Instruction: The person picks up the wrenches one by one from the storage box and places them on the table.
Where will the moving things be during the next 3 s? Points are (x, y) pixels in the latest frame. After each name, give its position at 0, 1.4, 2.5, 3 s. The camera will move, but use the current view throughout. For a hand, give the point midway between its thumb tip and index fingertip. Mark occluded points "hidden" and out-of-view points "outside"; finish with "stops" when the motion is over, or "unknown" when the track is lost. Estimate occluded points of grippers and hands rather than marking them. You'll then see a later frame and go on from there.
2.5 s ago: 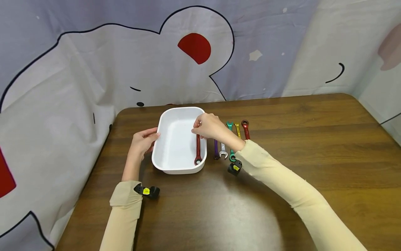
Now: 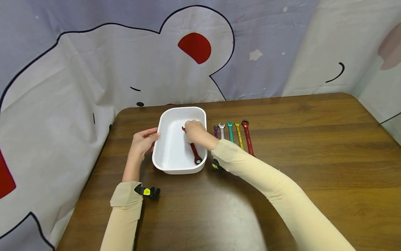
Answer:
dark red combination wrench: (192, 145) (189, 145) (186, 139) (184, 136)
right hand: (188, 136) (186, 141) (182, 138) (180, 133)

